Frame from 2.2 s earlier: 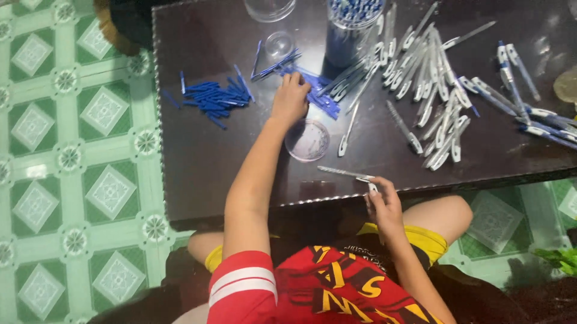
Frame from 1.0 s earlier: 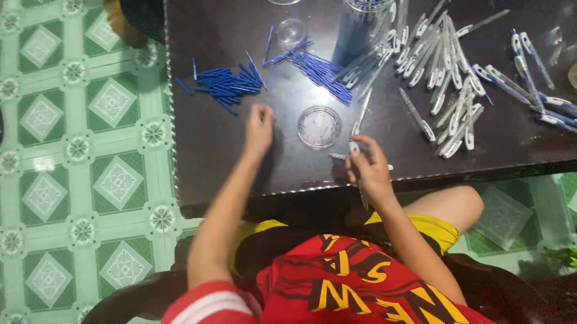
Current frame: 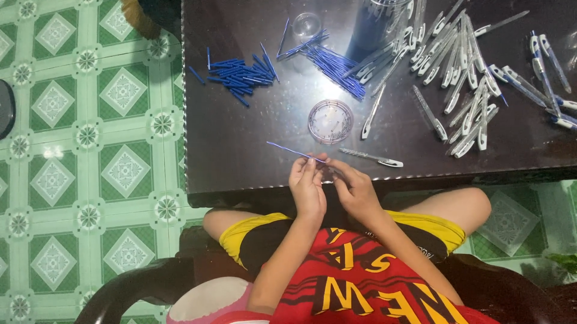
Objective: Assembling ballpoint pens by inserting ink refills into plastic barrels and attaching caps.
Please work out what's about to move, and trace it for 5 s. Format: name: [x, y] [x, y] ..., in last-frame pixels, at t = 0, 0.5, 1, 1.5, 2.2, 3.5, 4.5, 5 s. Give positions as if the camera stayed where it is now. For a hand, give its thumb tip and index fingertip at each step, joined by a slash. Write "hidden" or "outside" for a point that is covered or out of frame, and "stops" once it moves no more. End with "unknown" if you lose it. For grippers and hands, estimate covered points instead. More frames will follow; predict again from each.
clear pen barrel with white clip: [332, 178] [334, 175] [342, 174] [339, 173] [356, 168] [348, 212] [323, 212] [334, 205]
thin blue ink refill: [296, 151] [299, 149] [320, 140] [319, 140] [341, 137] [309, 195] [291, 203] [311, 182]
blue plastic pen plunger tube: hidden hidden hidden [241, 98] [236, 91] [229, 190] [239, 204] [268, 162]
left hand: [311, 159]/[311, 156] [316, 159]/[315, 155] [331, 158]/[334, 157] [329, 156]/[333, 159] [245, 94]/[230, 95] [248, 183]/[252, 180] [251, 193]/[251, 176] [282, 153]/[291, 157]
right hand: [335, 176]/[326, 163] [336, 174]/[326, 161] [339, 169]/[333, 157] [337, 169]/[335, 160] [354, 165]/[354, 153] [347, 215]/[335, 206] [323, 212]/[308, 206] [336, 207]/[324, 191]

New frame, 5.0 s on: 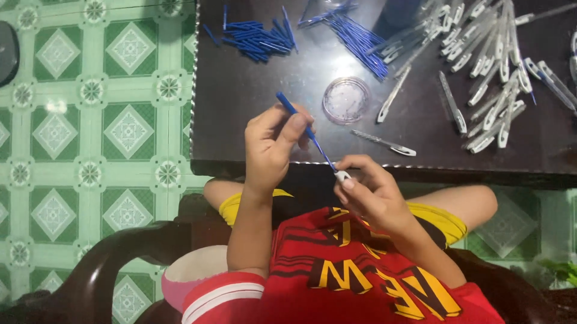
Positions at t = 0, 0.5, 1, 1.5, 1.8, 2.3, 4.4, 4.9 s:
clear pen barrel with white clip: [346, 181] [360, 163] [366, 161] [369, 166] [380, 184] [368, 192] hidden outside
blue plastic pen plunger tube: [295, 114] [352, 130] [363, 139] [365, 141] hidden hidden hidden hidden
left hand: [302, 116]/[311, 123] [353, 133]/[348, 110] [358, 136]/[360, 128] [355, 144]/[362, 137] [360, 149]/[370, 143] [377, 152]/[382, 149] [314, 115]/[300, 106] [314, 113]/[300, 105]
right hand: [348, 183]/[337, 166] [359, 167]/[354, 144] [363, 172]/[356, 141] [368, 178]/[359, 146] [376, 178]/[357, 156] [374, 175]/[373, 155] unknown

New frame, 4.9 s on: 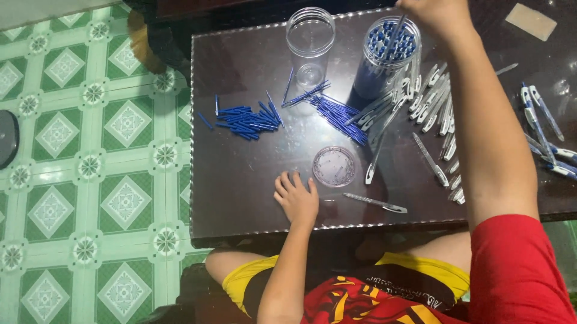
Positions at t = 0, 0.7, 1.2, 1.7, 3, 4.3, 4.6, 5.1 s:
clear pen barrel with white clip: [397, 32] [322, 42] [321, 56] stops
clear pen barrel with white clip: [375, 160] [375, 160] [375, 160] [376, 165] [364, 207] [357, 232] [352, 227] [343, 242]
left hand: [309, 179]/[295, 172] [310, 181]/[298, 176] [310, 183]/[297, 177] [313, 181]/[300, 175] [348, 203]/[349, 198] [336, 221]/[343, 217] [332, 225]/[346, 216] [347, 237]/[343, 211]
right hand: [399, 3]/outside [312, 34]/[330, 23] [485, 120]/[498, 117] [378, 138]/[389, 134] [357, 201]/[362, 201] [350, 231]/[339, 221] [345, 225]/[338, 226] [342, 239]/[333, 220]

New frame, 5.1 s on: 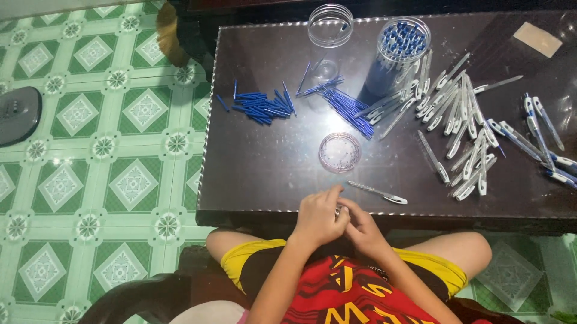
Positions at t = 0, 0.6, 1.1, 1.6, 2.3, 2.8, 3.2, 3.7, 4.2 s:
clear pen barrel with white clip: [341, 213] [357, 208] [378, 219] [379, 216] [368, 204] [365, 156] [356, 170] [347, 185] [351, 200]
thin blue ink refill: hidden hidden hidden hidden [323, 123] [320, 144] [317, 159] [316, 171] [319, 188]
left hand: [345, 212]/[343, 188] [322, 173]/[327, 167] [331, 115]/[336, 104] [336, 118]/[340, 113] [315, 122]/[315, 123] [298, 146]/[301, 146] [290, 156]/[292, 155] [293, 165]/[297, 163] [298, 178]/[299, 180]
right hand: [340, 216]/[333, 197] [357, 207]/[351, 196] [378, 208]/[379, 193] [381, 212]/[381, 190] [366, 193]/[361, 176] [364, 153]/[358, 133] [354, 168]/[342, 160] [342, 180]/[330, 173] [347, 200]/[332, 191]

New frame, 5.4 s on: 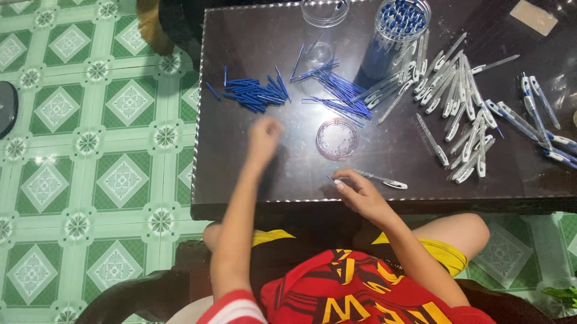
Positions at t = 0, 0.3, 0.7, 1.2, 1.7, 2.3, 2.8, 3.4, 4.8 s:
clear pen barrel with white clip: [343, 185] [358, 185] [348, 206] hidden hidden hidden hidden [343, 169] hidden
thin blue ink refill: [332, 179] [346, 176] [339, 200] [312, 158] [336, 157] hidden hidden hidden hidden
blue plastic pen plunger tube: hidden hidden [239, 93] [291, 140] [314, 140] [318, 166] [314, 172] [331, 161] hidden
left hand: [280, 124]/[281, 123] [250, 104]/[251, 96] [252, 104]/[254, 102] [288, 138]/[293, 136] [310, 140]/[318, 135] [312, 161]/[328, 161] [313, 160]/[324, 158] [310, 140]/[334, 104] [302, 142]/[288, 136]
right hand: [338, 182]/[330, 176] [355, 184]/[343, 173] [350, 206]/[333, 194] [329, 180]/[315, 157] [357, 181]/[339, 158] [363, 184]/[336, 164] [353, 185]/[326, 170] [337, 174]/[327, 152] [380, 176]/[382, 158]

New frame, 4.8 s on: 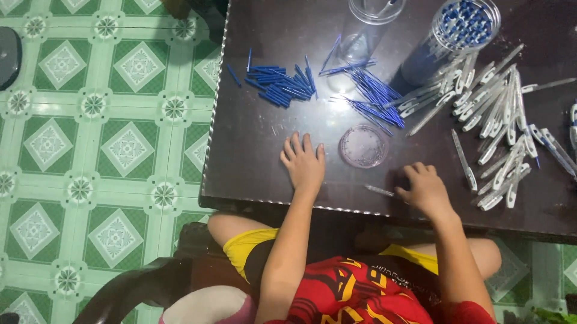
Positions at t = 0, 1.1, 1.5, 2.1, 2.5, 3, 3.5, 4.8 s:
clear pen barrel with white clip: [392, 194] [457, 181] [444, 178] [400, 184] [400, 167] [394, 199] [401, 201] [384, 222]
left hand: [322, 145]/[307, 137] [355, 145]/[348, 137] [346, 144]/[344, 141] [367, 146]/[370, 144] [359, 137]/[358, 139] [349, 131]/[344, 132] [344, 133]/[342, 136] [361, 207]/[365, 209]
right hand: [399, 191]/[404, 172] [438, 169]/[424, 163] [427, 174]/[426, 156] [392, 172]/[388, 156] [389, 159]/[389, 141] [361, 190]/[366, 182] [366, 188]/[373, 181] [371, 216]/[366, 208]

